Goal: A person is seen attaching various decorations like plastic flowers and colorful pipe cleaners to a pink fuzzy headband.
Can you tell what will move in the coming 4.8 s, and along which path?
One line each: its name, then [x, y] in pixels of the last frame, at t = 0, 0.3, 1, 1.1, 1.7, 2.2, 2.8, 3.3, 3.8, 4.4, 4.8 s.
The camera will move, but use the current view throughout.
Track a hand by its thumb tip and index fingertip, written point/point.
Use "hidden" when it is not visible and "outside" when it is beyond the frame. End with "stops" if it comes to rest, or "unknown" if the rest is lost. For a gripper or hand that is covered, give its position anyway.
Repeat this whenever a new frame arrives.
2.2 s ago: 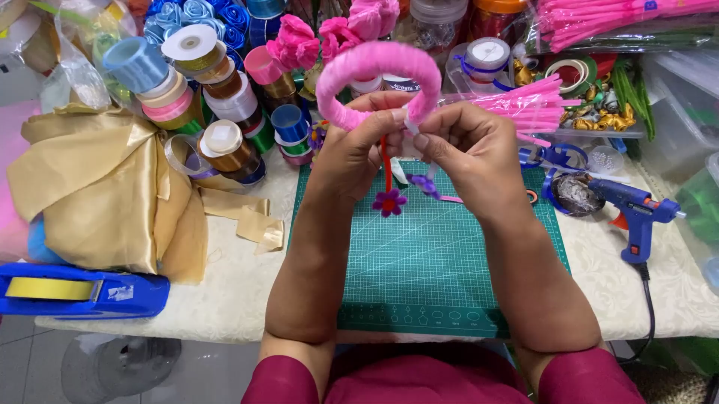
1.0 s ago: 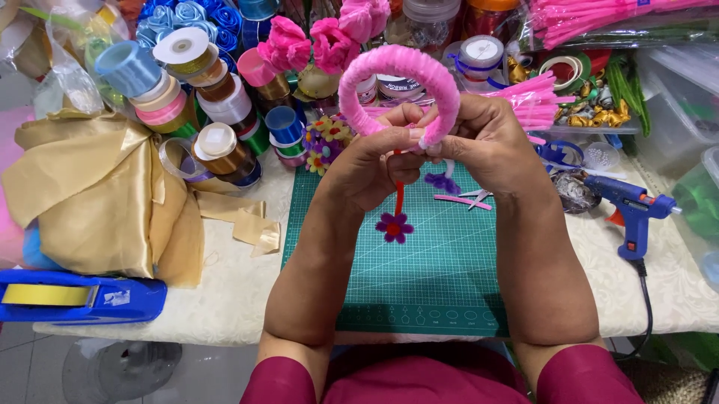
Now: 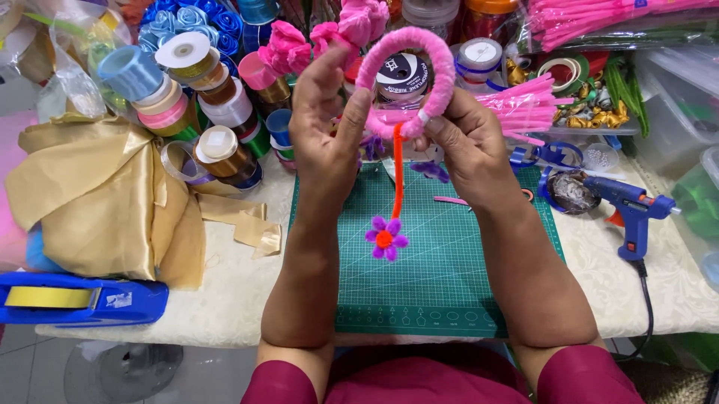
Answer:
pink fuzzy ring with dangling flowers: [404, 82] [395, 87] [341, 61] [340, 60] [345, 41] [314, 33] [345, 45] [335, 52] [393, 55] [440, 68] [404, 68]
left hand: [366, 92]/[344, 51] [410, 140]/[413, 120] [363, 98]/[362, 84] [362, 95]/[361, 82] [380, 87]/[377, 79] [350, 77]/[346, 79] [368, 92]/[373, 92] [361, 97]/[369, 93] [404, 101]/[410, 107] [395, 114]/[349, 48] [413, 124]/[403, 113]
right hand: [426, 118]/[418, 115] [408, 133]/[408, 135] [387, 149]/[404, 106] [388, 135]/[392, 117] [399, 150]/[396, 136] [383, 147]/[378, 131] [387, 133]/[391, 134] [378, 141]/[380, 137] [438, 109]/[440, 66] [475, 91]/[462, 87] [433, 129]/[426, 105]

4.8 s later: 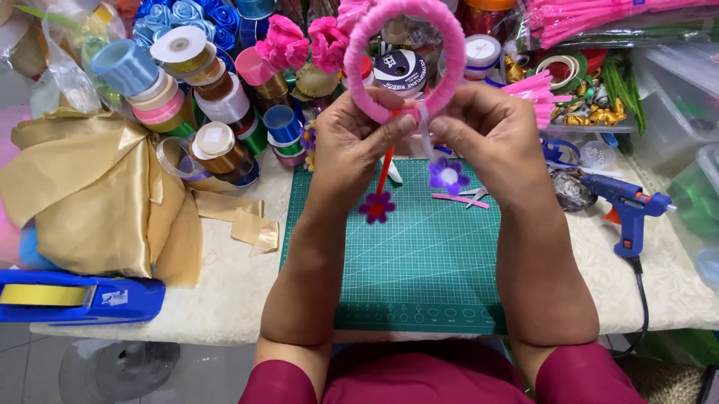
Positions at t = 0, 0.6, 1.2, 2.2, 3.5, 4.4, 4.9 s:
pink fuzzy ring with dangling flowers: [404, 62] [381, 52] [392, 60] [467, 69] [280, 59] [253, 58] [254, 57]
left hand: [413, 119]/[403, 107] [396, 102]/[384, 93] [396, 117]/[388, 99] [366, 100]/[373, 67] [250, 105]/[255, 78] [226, 102]/[231, 75] [225, 101]/[230, 75]
right hand: [433, 124]/[426, 100] [404, 130]/[406, 130] [439, 110]/[440, 81] [500, 83]/[502, 68] [394, 115]/[390, 107] [375, 150]/[366, 141] [375, 138]/[372, 134]

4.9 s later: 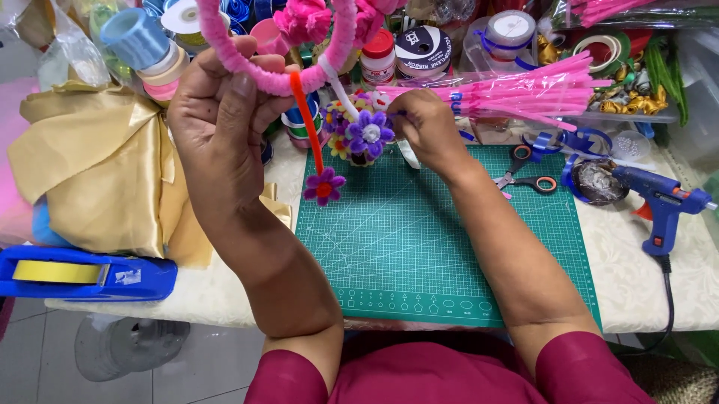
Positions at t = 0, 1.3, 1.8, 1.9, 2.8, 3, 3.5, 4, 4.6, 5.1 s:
purple flower with light blue stem: hidden hidden hidden hidden [423, 175] [423, 175] [423, 175] [423, 175] [415, 164] [409, 154]
small pot of multicolored flowers: [355, 132] [367, 147] [378, 157] [378, 159] [386, 161] stops
right hand: [394, 120]/[392, 116] [368, 128]/[365, 113] [379, 159]/[383, 157] [393, 164]/[393, 166] [402, 145]/[394, 142] [418, 130]/[413, 129] [423, 148]/[413, 117] [413, 157]/[421, 158] [416, 169]/[408, 173] [427, 156]/[413, 155]

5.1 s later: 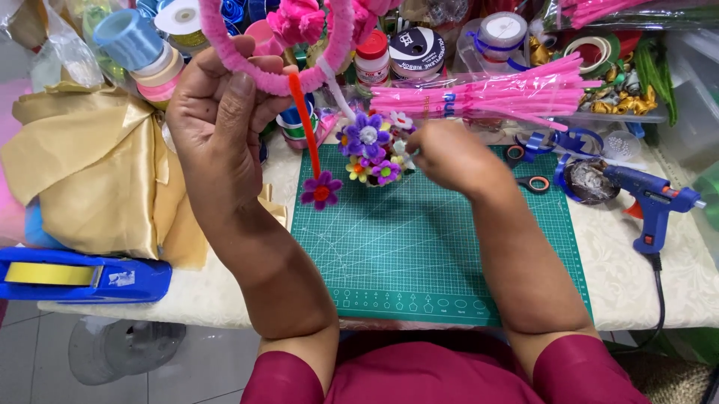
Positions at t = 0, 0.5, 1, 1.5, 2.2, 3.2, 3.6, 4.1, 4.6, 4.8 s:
pink fuzzy ring with dangling flowers: [277, 22] [363, 10] [464, 35] [485, 59] [482, 62] [462, 57] [458, 54] [478, 60] [476, 57] [471, 54]
purple flower with light blue stem: [404, 155] [477, 185] [427, 148] [449, 155] [465, 159] [426, 150] [420, 149] [438, 158] [434, 154] [432, 154]
left hand: [243, 74]/[249, 43] [340, 66]/[340, 41] [426, 93]/[422, 69] [452, 114]/[444, 86] [461, 115]/[449, 84] [448, 117]/[426, 75] [435, 118]/[417, 78] [455, 119]/[438, 87] [446, 112]/[434, 80] [443, 112]/[433, 79]
right hand: [422, 157]/[408, 156] [461, 140]/[467, 128] [443, 110]/[448, 101] [463, 106]/[469, 109] [464, 106]/[473, 106] [513, 72]/[525, 71] [507, 70]/[524, 75] [458, 107]/[456, 104] [450, 102]/[457, 102] [449, 102]/[454, 96]

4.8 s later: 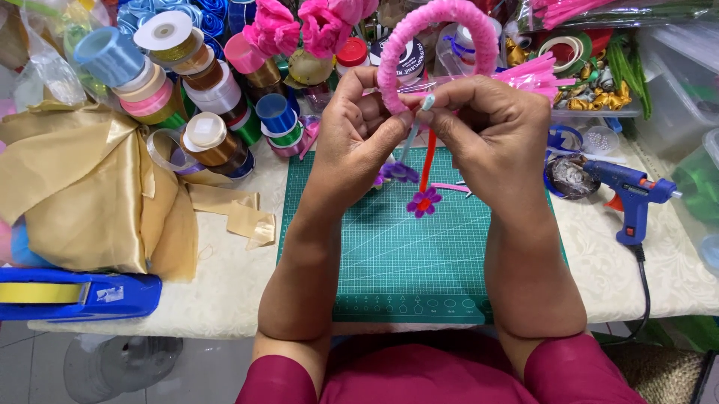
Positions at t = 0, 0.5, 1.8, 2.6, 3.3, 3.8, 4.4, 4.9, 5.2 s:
pink fuzzy ring with dangling flowers: [437, 59] [435, 63] [454, 72] [449, 66] [442, 65] [445, 66] [451, 68] [447, 64] [442, 59]
purple flower with light blue stem: [404, 157] [398, 169] [406, 174] [410, 162] [414, 165] [400, 173] [401, 171] [397, 166] [397, 163]
left hand: [413, 116]/[403, 84] [425, 126]/[401, 88] [438, 131]/[417, 97] [421, 117]/[415, 92] [421, 126]/[407, 93] [428, 122]/[408, 93] [429, 125]/[414, 90] [423, 124]/[406, 82] [417, 122]/[401, 80]
right hand: [421, 106]/[424, 101] [414, 103]/[429, 96] [423, 116]/[431, 110] [437, 113]/[431, 110] [421, 106]/[424, 104] [424, 107]/[446, 103] [420, 107]/[416, 104] [423, 126]/[414, 106] [419, 122]/[408, 102]

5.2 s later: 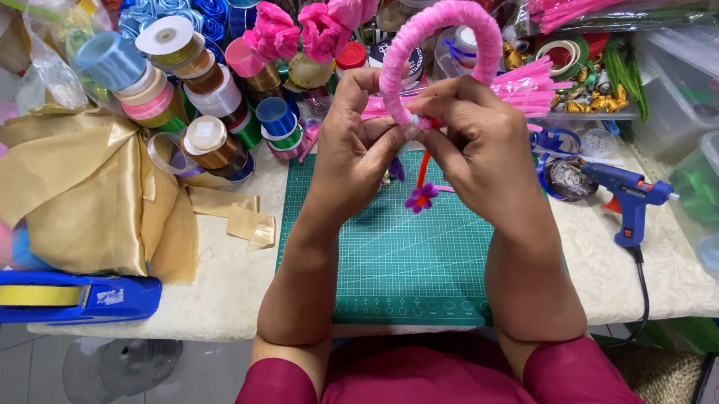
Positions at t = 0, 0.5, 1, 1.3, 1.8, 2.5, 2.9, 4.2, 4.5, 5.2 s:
pink fuzzy ring with dangling flowers: [440, 64] [427, 54] [444, 58] [448, 55] [460, 67] [460, 72] [450, 81] [451, 85] [428, 51] [420, 43]
purple flower with light blue stem: [397, 166] [395, 158] [401, 149] [398, 154] [401, 160] [395, 164] [394, 160] [400, 162] [403, 151] [405, 148]
left hand: [416, 126]/[400, 84] [410, 110]/[390, 81] [415, 108]/[391, 75] [415, 107]/[381, 65] [416, 109]/[381, 49] [416, 113]/[372, 41] [415, 119]/[368, 38] [418, 127]/[413, 107] [401, 110]/[400, 97] [402, 99]/[399, 90]
right hand: [418, 126]/[407, 106] [419, 102]/[405, 102] [415, 108]/[412, 92] [413, 104]/[421, 92] [414, 110]/[418, 95] [419, 110]/[413, 93] [415, 116]/[409, 101] [420, 129]/[412, 110] [413, 103]/[408, 101] [420, 109]/[415, 98]

